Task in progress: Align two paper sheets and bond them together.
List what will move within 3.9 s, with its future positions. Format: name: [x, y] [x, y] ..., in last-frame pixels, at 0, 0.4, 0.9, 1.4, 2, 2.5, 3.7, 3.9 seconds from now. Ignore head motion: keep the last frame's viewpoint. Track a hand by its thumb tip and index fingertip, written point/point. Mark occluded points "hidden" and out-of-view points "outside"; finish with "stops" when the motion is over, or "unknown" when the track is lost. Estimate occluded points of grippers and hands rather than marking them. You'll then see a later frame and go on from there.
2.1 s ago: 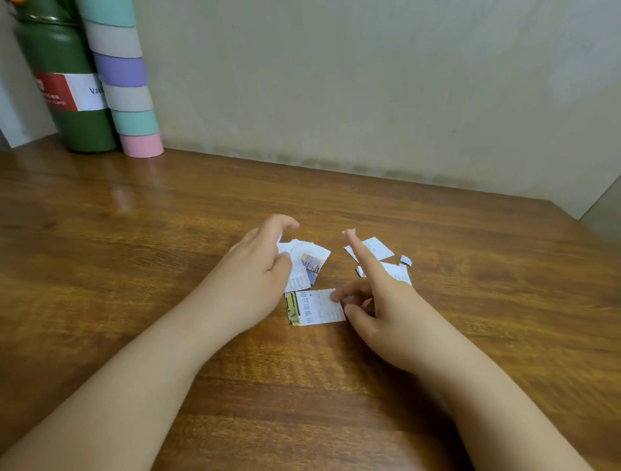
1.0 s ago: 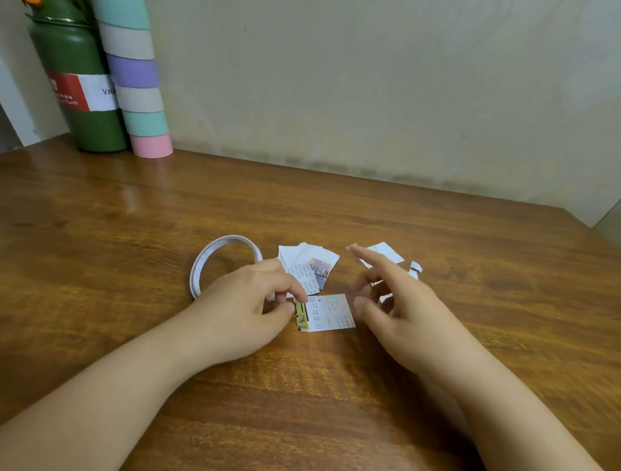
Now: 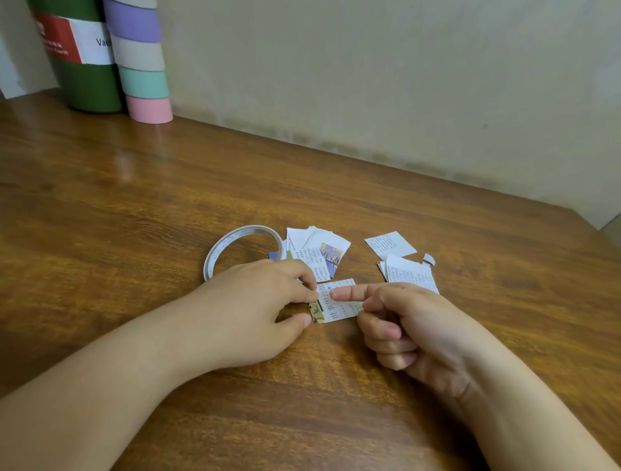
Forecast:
thin white tape roll: [244, 258] [247, 259] [247, 260] [251, 265] [251, 266] [247, 266] [235, 265] [233, 265]
left hand: [321, 313]/[333, 291] [317, 319]/[339, 303] [316, 321]/[336, 306] [329, 324]/[345, 302] [331, 319]/[345, 304] [323, 324]/[346, 310] [313, 322]/[334, 310] [312, 324]/[329, 314]
right hand: [364, 307]/[326, 302] [365, 307]/[327, 302] [365, 306]/[334, 305] [367, 309]/[336, 302] [378, 298]/[351, 292] [376, 306]/[338, 305] [306, 274]/[296, 246] [311, 260]/[303, 248]

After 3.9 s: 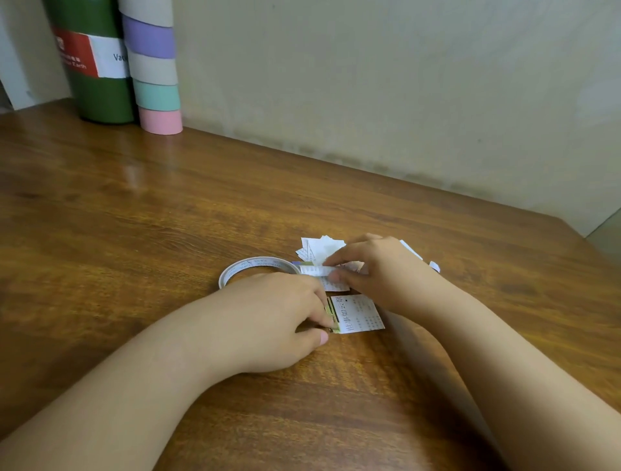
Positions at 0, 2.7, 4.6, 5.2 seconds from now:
printed paper sheet with blue hand drawing and green-patch back: [325, 278] [374, 329] stops
thin white tape roll: [259, 274] [273, 282] [278, 284] [279, 285]
left hand: [336, 328]/[349, 319] [343, 347]/[353, 332] [349, 357]/[358, 335] [351, 361]/[362, 347]
right hand: [329, 268]/[319, 256] [373, 297]/[382, 313] stops

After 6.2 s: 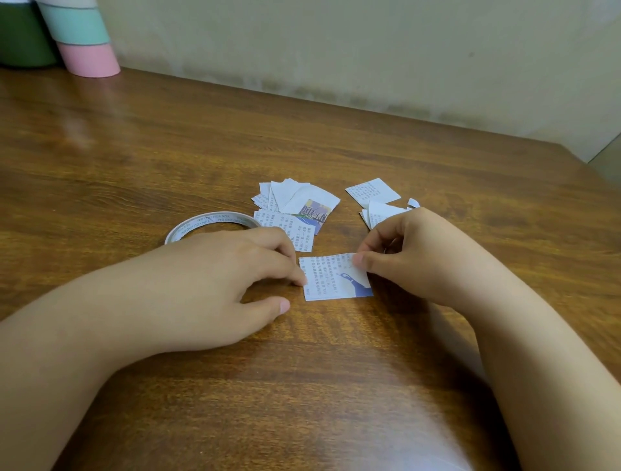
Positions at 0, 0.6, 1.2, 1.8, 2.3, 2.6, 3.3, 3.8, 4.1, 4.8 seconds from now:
printed paper sheet with blue hand drawing and green-patch back: [336, 277] [336, 274] [318, 210] [308, 201] [307, 203] [312, 199] [316, 230] [303, 209] [308, 214] [306, 225]
thin white tape roll: [213, 232] [218, 232] [232, 211] [229, 206] [231, 207] [232, 207] [242, 217] [228, 198] stops
left hand: [299, 303]/[334, 281] [301, 297]/[328, 280] [303, 202]/[293, 224] [289, 191]/[279, 233] [295, 195]/[285, 218] [289, 208]/[289, 215] [322, 221]/[314, 225] [305, 188]/[298, 202] [305, 193]/[297, 199] [288, 177]/[293, 201]
right hand: [353, 250]/[360, 264] [352, 251]/[362, 258] [351, 197]/[354, 210] [341, 188]/[343, 205] [336, 190]/[345, 206] [335, 190]/[348, 202] [323, 198]/[332, 203] [319, 195]/[334, 211] [324, 194]/[344, 211] [316, 194]/[334, 210]

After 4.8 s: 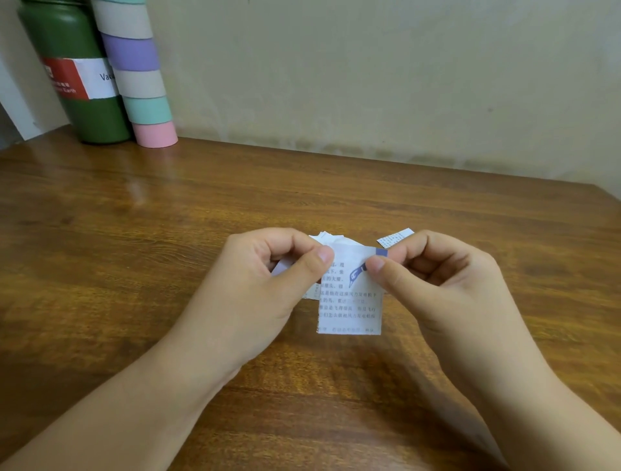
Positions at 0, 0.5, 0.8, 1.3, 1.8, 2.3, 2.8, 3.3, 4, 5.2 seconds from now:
printed paper sheet with yellow-green picture strip and blue-yellow back: hidden hidden hidden hidden hidden [360, 251] [341, 249] [343, 250] [325, 279] [336, 292]
printed paper sheet with blue hand drawing and green-patch back: [351, 289] [347, 297] [333, 275] [349, 277] [346, 263] hidden hidden hidden hidden hidden
thin white tape roll: [280, 267] [284, 271] hidden hidden hidden [258, 247] hidden hidden hidden hidden
left hand: [334, 247]/[338, 267] [351, 262]/[346, 262] [324, 244]/[322, 254] [336, 249]/[341, 261] [322, 238]/[324, 251] [303, 241]/[320, 220] [325, 241]/[326, 267] [324, 250]/[332, 268] [344, 258]/[356, 257] [365, 280]/[366, 274]
right hand: [359, 263]/[376, 277] [358, 274]/[368, 280] [347, 281]/[361, 292] [355, 267]/[369, 279] [375, 260]/[388, 272] [380, 263]/[383, 258] [422, 234]/[396, 231] [375, 251]/[380, 273] [358, 274]/[367, 268] [349, 263]/[356, 267]

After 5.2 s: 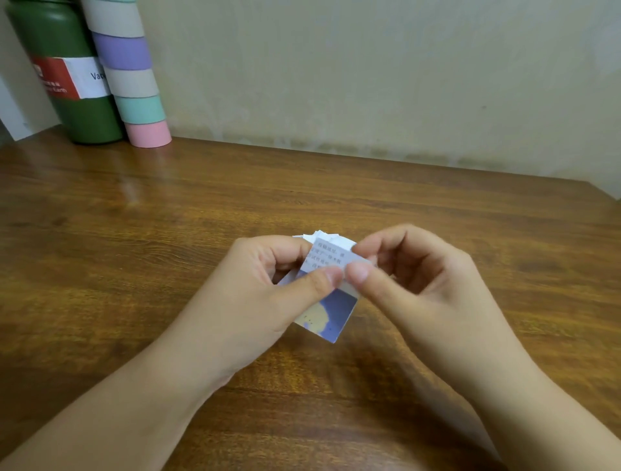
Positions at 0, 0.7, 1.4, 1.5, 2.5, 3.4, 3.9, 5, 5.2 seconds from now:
printed paper sheet with yellow-green picture strip and blue-yellow back: [329, 290] [348, 251] hidden hidden hidden hidden hidden [344, 255] [342, 253]
printed paper sheet with blue hand drawing and green-patch back: hidden hidden [371, 262] [369, 264] [349, 247] [360, 326] [375, 254] [374, 242] [376, 241]
left hand: [358, 279]/[360, 272] [323, 253]/[325, 271] [331, 242]/[326, 281] [341, 253]/[333, 289] [326, 237]/[329, 265] [334, 301]/[334, 290] [342, 286]/[347, 275] [336, 277]/[322, 293] [333, 275]/[313, 290]
right hand: [341, 262]/[349, 265] [387, 241]/[374, 244] [381, 258]/[384, 260] [383, 257]/[381, 255] [382, 246]/[380, 231] [351, 301]/[379, 318] [391, 236]/[383, 246] [388, 234]/[359, 263] [391, 235]/[360, 258]

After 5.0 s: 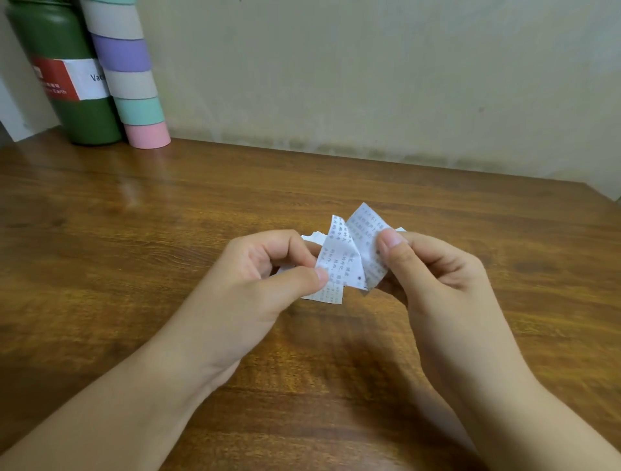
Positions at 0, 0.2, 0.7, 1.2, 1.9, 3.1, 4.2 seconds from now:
printed paper sheet with yellow-green picture strip and blue-yellow back: [341, 255] [338, 254] [334, 253] [317, 238] [313, 221] [320, 216] [316, 230]
printed paper sheet with blue hand drawing and green-patch back: [371, 243] [372, 242] [376, 242] [403, 232] [411, 245] [407, 223] [390, 218]
left hand: [332, 277]/[318, 293] [329, 275]/[310, 290] [326, 284]/[301, 289] [288, 259]/[252, 264] [287, 246]/[267, 258] [315, 259]/[300, 245] [287, 234]/[284, 231]
right hand: [384, 235]/[356, 264] [387, 236]/[357, 258] [393, 230]/[357, 258] [427, 214]/[403, 228] [420, 220]/[397, 220] [406, 241]/[400, 228] [414, 228]/[405, 224]

